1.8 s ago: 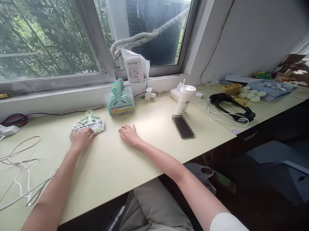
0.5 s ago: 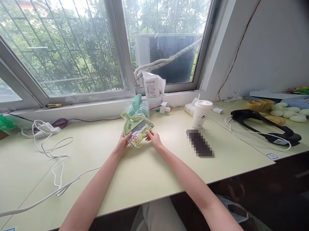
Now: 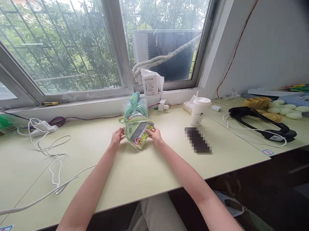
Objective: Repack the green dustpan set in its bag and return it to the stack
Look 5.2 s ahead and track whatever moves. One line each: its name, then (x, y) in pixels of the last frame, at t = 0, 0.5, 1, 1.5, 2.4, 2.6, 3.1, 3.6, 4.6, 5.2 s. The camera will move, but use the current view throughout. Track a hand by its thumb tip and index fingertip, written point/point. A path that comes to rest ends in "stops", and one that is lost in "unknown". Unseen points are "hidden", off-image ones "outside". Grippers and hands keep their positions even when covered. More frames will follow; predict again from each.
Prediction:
light green dustpan: (137, 131) (144, 127) (141, 128) (137, 132) (141, 141) (141, 142) (137, 140) (138, 140) (150, 140) (150, 141)
small green brush with gray bristles: (135, 130) (143, 126) (139, 127) (136, 131) (145, 134) (146, 134) (161, 133) (165, 136) (149, 140) (149, 141)
colorful paper label: (142, 137) (149, 133) (146, 134) (168, 127) (173, 122) stops
clear plastic bag: (135, 131) (114, 133) (93, 136) stops
right hand: (144, 129)/(148, 127) (152, 128)/(154, 126) (149, 127)/(151, 127) (166, 118)/(159, 124) (145, 128)/(147, 129) (146, 128)/(148, 129) (159, 128)/(161, 129) (161, 131)/(164, 131) (146, 137)/(147, 137) (143, 139)/(144, 138)

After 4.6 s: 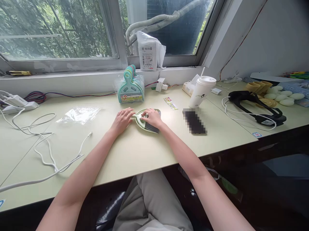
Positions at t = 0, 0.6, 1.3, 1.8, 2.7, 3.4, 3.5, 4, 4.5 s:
light green dustpan: (146, 121) (145, 122) (146, 115) (133, 110) (131, 111) (130, 111) (132, 112) (132, 109) (133, 109)
small green brush with gray bristles: (144, 121) (144, 122) (142, 115) (131, 109) (130, 110) (129, 110) (131, 111) (130, 108) (131, 108)
colorful paper label: (170, 103) (170, 103) (170, 103) (169, 102) (157, 111) (154, 108) (149, 106) (136, 114) (137, 114)
left hand: (132, 119)/(136, 115) (129, 121)/(135, 122) (137, 112)/(135, 105) (126, 112)/(126, 109) (125, 112)/(124, 108) (126, 112)/(123, 109) (130, 112)/(127, 110) (131, 115)/(127, 107) (131, 116)/(126, 107)
right hand: (141, 118)/(142, 118) (138, 120)/(139, 119) (141, 111)/(143, 110) (163, 108)/(165, 104) (158, 111)/(157, 109) (154, 107)/(155, 105) (149, 105)/(150, 101) (133, 119)/(133, 110) (141, 111)/(143, 108)

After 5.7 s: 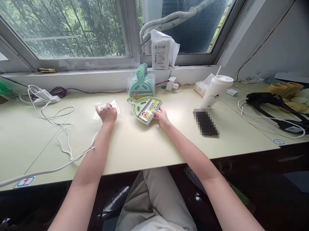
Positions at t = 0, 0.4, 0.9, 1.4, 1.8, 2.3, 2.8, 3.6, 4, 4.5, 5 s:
light green dustpan: (145, 108) (144, 109) (142, 108) (147, 103) (144, 106) (146, 106) (149, 104) (147, 105) (147, 105) (146, 102) (150, 99)
small green brush with gray bristles: (143, 107) (142, 108) (140, 107) (145, 101) (142, 105) (144, 105) (147, 103) (145, 103) (145, 104) (144, 100) (148, 97)
colorful paper label: (151, 111) (149, 112) (147, 111) (151, 106) (149, 109) (151, 110) (153, 107) (152, 108) (151, 108) (150, 107) (154, 105)
clear plastic bag: (106, 108) (114, 107) (115, 96) (122, 90) (128, 91) (115, 98) (123, 93) (128, 91) (130, 93) (134, 92) (144, 96)
left hand: (114, 108)/(114, 106) (123, 115)/(129, 113) (126, 109)/(133, 103) (134, 106)/(131, 95) (131, 107)/(136, 99) (121, 107)/(126, 97) (128, 107)/(134, 100) (137, 113)/(131, 98) (132, 113)/(134, 98) (130, 100)/(113, 92) (143, 106)/(148, 106)

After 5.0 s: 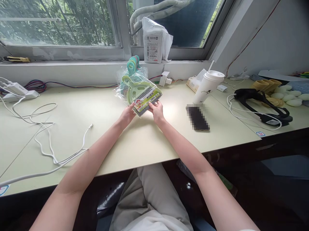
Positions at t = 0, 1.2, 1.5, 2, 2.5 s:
light green dustpan: (142, 94) (141, 94) (140, 95) (133, 100) (137, 98)
small green brush with gray bristles: (140, 92) (139, 93) (138, 94) (132, 98) (136, 96)
colorful paper label: (147, 101) (146, 100) (144, 101) (135, 104) (140, 105)
clear plastic bag: (135, 91) (137, 95) (137, 96) (132, 101) (136, 100)
left hand: (136, 102)/(140, 102) (142, 108)/(142, 103) (139, 109)/(139, 105) (128, 109)/(131, 105) (133, 112)/(136, 109)

